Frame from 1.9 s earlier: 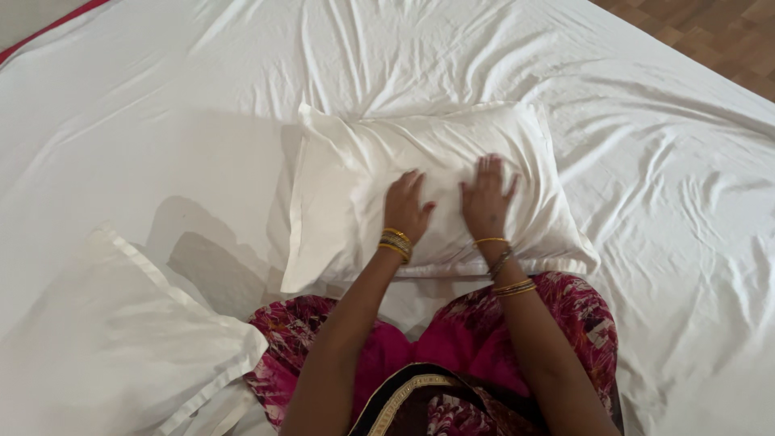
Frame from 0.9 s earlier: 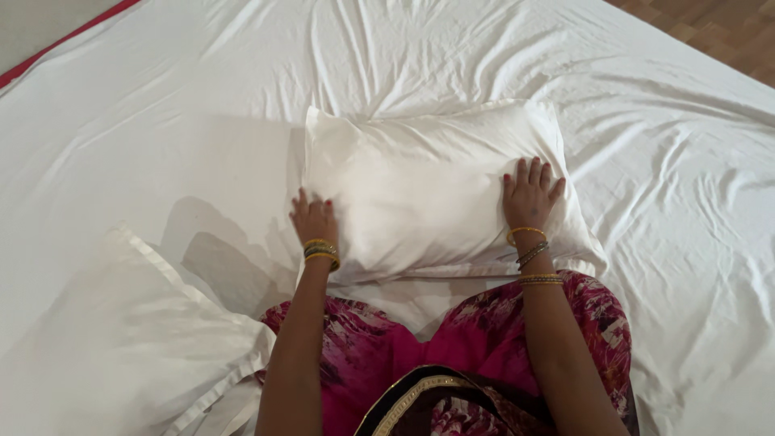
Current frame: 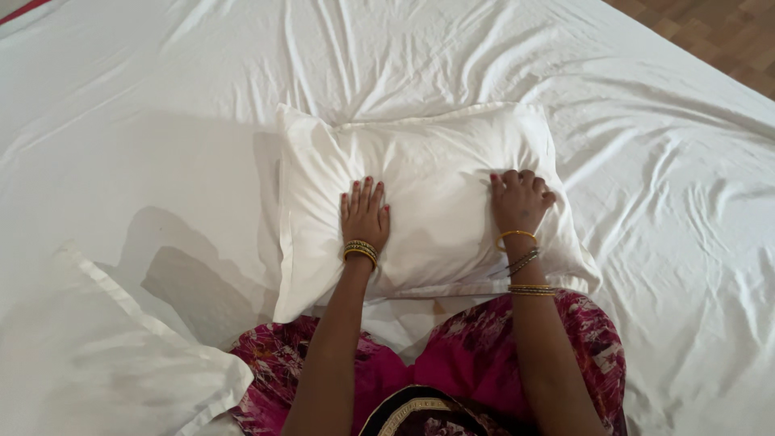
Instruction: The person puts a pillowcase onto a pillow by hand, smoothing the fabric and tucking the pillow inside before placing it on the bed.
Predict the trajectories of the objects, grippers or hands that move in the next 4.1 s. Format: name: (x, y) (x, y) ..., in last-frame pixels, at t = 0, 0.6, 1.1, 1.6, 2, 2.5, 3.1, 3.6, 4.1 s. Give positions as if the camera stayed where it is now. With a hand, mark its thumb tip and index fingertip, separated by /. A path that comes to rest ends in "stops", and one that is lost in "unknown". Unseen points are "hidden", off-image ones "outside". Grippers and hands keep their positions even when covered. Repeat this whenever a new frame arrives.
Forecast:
left hand: (385, 207)/(379, 182) (383, 207)/(377, 181) (385, 208)/(378, 181) (388, 207)/(381, 179) (425, 232)/(420, 196) (392, 213)/(373, 182) (395, 185)/(379, 156) (416, 194)/(408, 166) (373, 220)/(363, 188)
right hand: (497, 179)/(509, 180) (492, 181)/(507, 181) (410, 215)/(421, 183) (497, 190)/(531, 171) (440, 206)/(447, 181) (515, 189)/(528, 168) (515, 179)/(533, 162) (459, 192)/(463, 169) (507, 196)/(523, 174)

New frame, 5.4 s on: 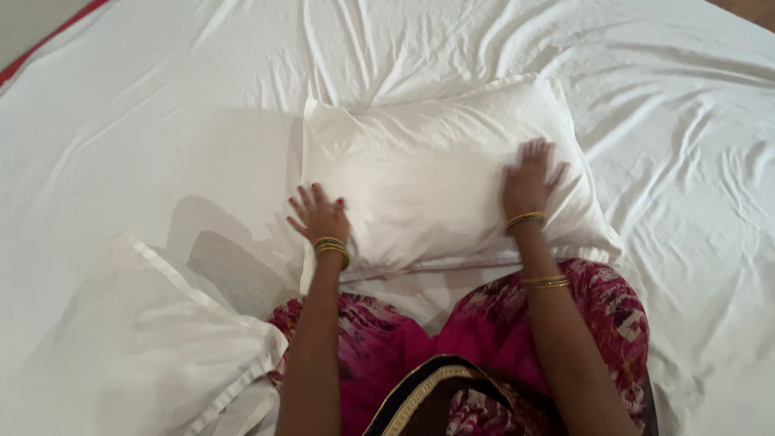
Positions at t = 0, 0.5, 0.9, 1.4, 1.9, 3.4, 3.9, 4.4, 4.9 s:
white pillow in pillowcase: (448, 182) (444, 177) (439, 176) (443, 183) (442, 173) (441, 188) (409, 206) (18, 420) outside
left hand: (347, 197)/(318, 179) (440, 187)/(437, 157) (356, 181)/(334, 160) (438, 162)/(436, 134) (357, 159)/(340, 140) (319, 225)/(312, 234) (248, 241)/(234, 228) outside outside
right hand: (506, 169)/(522, 144) (458, 168)/(460, 144) (543, 150)/(565, 135) (443, 154)/(448, 130) (532, 135)/(559, 123) (578, 159)/(585, 184) (551, 170)/(562, 169) (207, 300)/(202, 262) (149, 357)/(156, 306)

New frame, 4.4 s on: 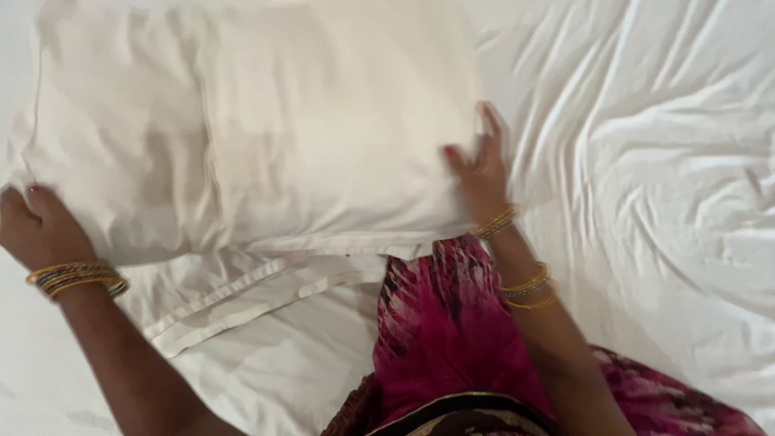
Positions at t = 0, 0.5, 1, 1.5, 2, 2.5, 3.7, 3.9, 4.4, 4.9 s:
white pillow in pillowcase: (260, 127) (228, 155) (203, 179) (229, 196) (301, 190) (399, 165) hidden hidden hidden hidden
left hand: (45, 202)/(46, 208) (9, 155)/outside (3, 227)/(11, 256) (265, 137)/(240, 110) (401, 196)/(398, 165) (466, 201)/(452, 190) (666, 328)/(688, 298) (666, 317)/(689, 288) outside outside
right hand: (448, 156)/(472, 121) (374, 163)/(391, 124) (338, 205)/(346, 156) (505, 188)/(500, 178) (637, 283)/(663, 265) outside outside outside outside outside

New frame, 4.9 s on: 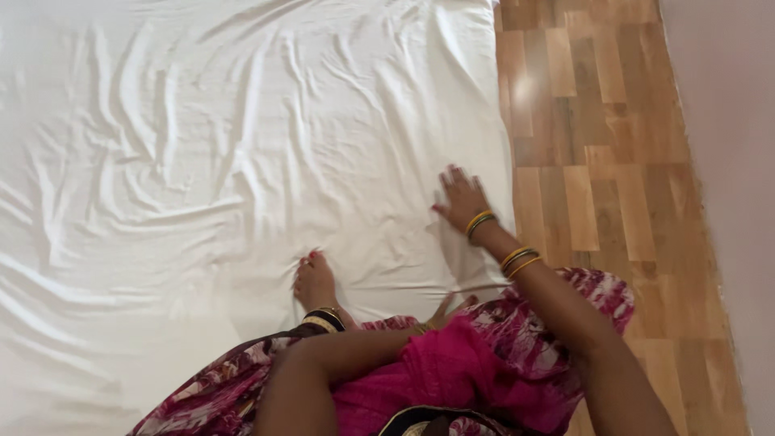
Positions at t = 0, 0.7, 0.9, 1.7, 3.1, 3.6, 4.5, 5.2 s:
left hand: (467, 312)/(476, 288) (400, 163)/(403, 139) (397, 154)/(396, 130) (384, 191)/(401, 170) (356, 287)/(365, 258) (324, 293)/(301, 271) outside outside
right hand: (433, 206)/(442, 172) (452, 161)/(456, 136) (471, 150)/(487, 130) (412, 192)/(405, 164) (370, 308)/(357, 282) (354, 313)/(336, 289) outside outside

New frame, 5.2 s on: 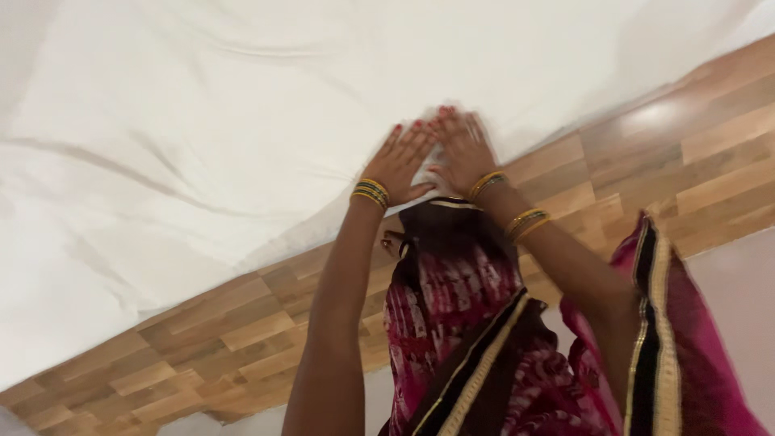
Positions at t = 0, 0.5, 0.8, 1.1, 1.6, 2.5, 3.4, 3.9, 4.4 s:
left hand: (435, 185)/(434, 132) (361, 202)/(334, 162) (354, 219)/(328, 179) (359, 216)/(340, 171) (438, 108)/(426, 61) (523, 116)/(500, 80) (506, 67)/(479, 33) (371, 184)/(338, 185) (448, 230)/(410, 231)
right hand: (425, 166)/(431, 119) (448, 130)/(442, 87) unknown

